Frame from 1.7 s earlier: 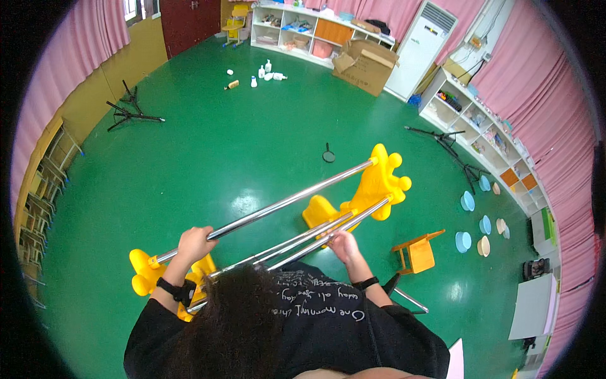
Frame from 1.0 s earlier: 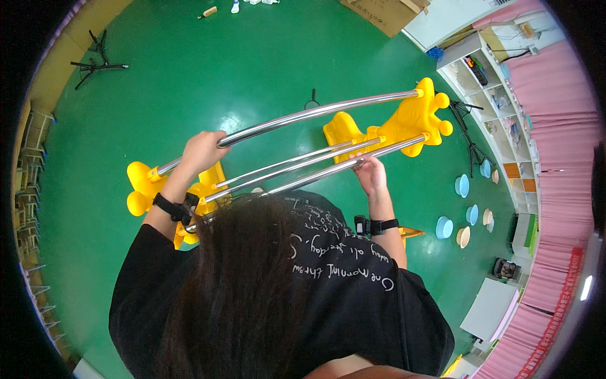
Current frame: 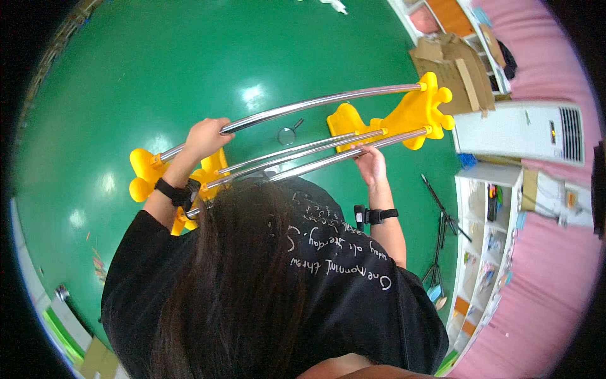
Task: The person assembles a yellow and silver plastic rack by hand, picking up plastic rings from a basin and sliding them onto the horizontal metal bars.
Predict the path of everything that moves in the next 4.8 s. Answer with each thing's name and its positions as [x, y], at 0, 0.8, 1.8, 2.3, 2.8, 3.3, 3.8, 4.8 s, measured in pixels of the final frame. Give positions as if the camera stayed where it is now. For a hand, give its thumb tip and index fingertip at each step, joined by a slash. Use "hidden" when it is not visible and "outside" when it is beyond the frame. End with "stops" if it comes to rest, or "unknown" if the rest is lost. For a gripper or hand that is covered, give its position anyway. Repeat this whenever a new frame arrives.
yellow giraffe rack with metal bars: [294, 142] [246, 4] [200, 148] [364, 73] stops
left hand: [231, 136]/[226, 131] [199, 14]/[197, 14] [173, 256]/[172, 252] outside outside outside outside outside
right hand: [365, 146]/[362, 143] outside [239, 99]/[242, 107] [219, 352]/[219, 350] outside outside outside outside

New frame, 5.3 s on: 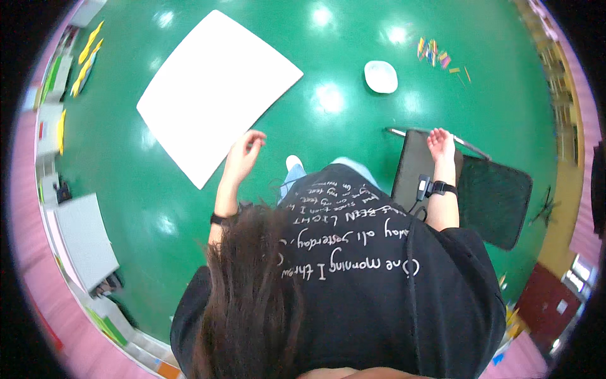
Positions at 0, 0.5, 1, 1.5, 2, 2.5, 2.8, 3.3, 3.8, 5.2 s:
pale blue basin of white hooks: [381, 77] [381, 77] [381, 77] [381, 77] [371, 90] [385, 313] outside outside outside [443, 376]
small orange wooden chair: [284, 145] [284, 145] [284, 145] [284, 145] [284, 145] [284, 145] [284, 145] [284, 145] [284, 145] [447, 378]
left hand: [259, 141]/[263, 138] [314, 121]/[318, 120] [317, 100]/[321, 102] [323, 98]/[328, 100] [315, 104]/[321, 106] [342, 307]/[349, 303] outside outside outside outside/[449, 374]
right hand: [442, 128]/[439, 127] [437, 139]/[434, 139] [389, 114]/[387, 115] [363, 130]/[372, 133] [365, 122]/[368, 121] [373, 288]/[375, 283] outside outside outside [437, 358]/[439, 355]

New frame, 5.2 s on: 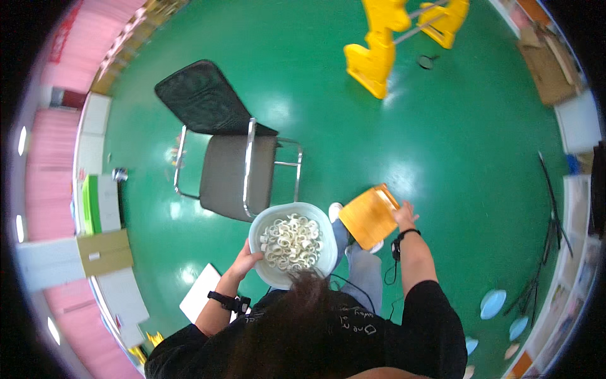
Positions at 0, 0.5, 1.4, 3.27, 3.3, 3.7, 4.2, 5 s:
yellow giraffe rack with metal bars: [402, 33] [402, 33] [402, 33] [402, 33] [402, 33] [402, 33] outside outside
pale blue basin of white hooks: [293, 244] [294, 214] [388, 145] [444, 12] [442, 10] [433, 5] [408, 5] [441, 21]
small orange wooden chair: [371, 216] [371, 201] [462, 124] outside outside outside hidden hidden
left hand: [262, 256]/[258, 234] [267, 222]/[264, 201] [371, 154]/[357, 133] [434, 2]/outside outside [423, 0]/outside outside/[391, 2] [421, 14]/[416, 16]
right hand: [394, 211]/[404, 200] [390, 195]/[391, 192] [476, 138]/[477, 138] [489, 24]/[487, 27] [487, 15]/[485, 18] outside outside outside

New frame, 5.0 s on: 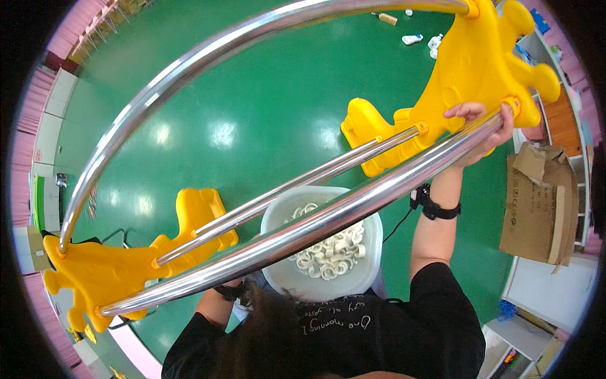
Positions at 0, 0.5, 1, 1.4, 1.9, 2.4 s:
yellow giraffe rack with metal bars: [289, 180] [285, 205] [272, 192] stops
pale blue basin of white hooks: [322, 244] [317, 243] [317, 211] [319, 209] [307, 202] [300, 207]
left hand: [264, 252]/[269, 235] [271, 242]/[279, 236] [294, 212]/[288, 190] [299, 211]/[291, 188] [286, 202]/[287, 191] [281, 212]/[278, 206]
right hand: [500, 143]/[500, 105] [505, 112]/[515, 86] [345, 225]/[342, 222] [325, 220]/[319, 208] [345, 236]/[338, 224] [369, 242]/[369, 229]

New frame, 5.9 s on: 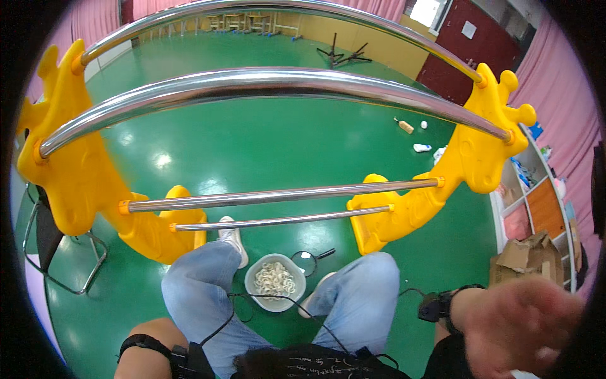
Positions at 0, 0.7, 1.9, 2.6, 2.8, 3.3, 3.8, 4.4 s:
pale blue basin of white hooks: [275, 282] [267, 285] [276, 280] [312, 265] [317, 258] [316, 266] [316, 269] [312, 272]
left hand: [172, 306]/[175, 258] [154, 295]/[150, 245] unknown

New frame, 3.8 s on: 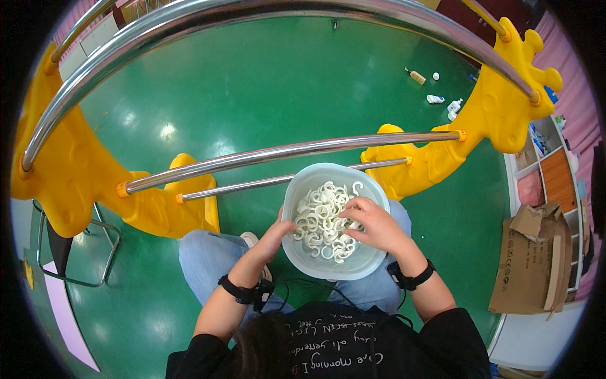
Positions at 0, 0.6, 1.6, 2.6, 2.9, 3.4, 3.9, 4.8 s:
white plastic ring hook: hidden [352, 217] [451, 133] [437, 129] hidden hidden hidden [437, 136]
left hand: [294, 227]/[296, 207] [291, 228]/[296, 216] [297, 222]/[306, 219] [297, 220]/[306, 221] [296, 221]/[303, 214] [296, 221]/[304, 214] [296, 223]/[304, 218] [295, 221]/[305, 221]
right hand: [350, 228]/[347, 216] [354, 227]/[361, 223] [447, 139]/[458, 127] [439, 121]/[438, 124] [437, 118]/[436, 128] [435, 118]/[435, 126] [431, 120]/[433, 129] [375, 208]/[373, 200]

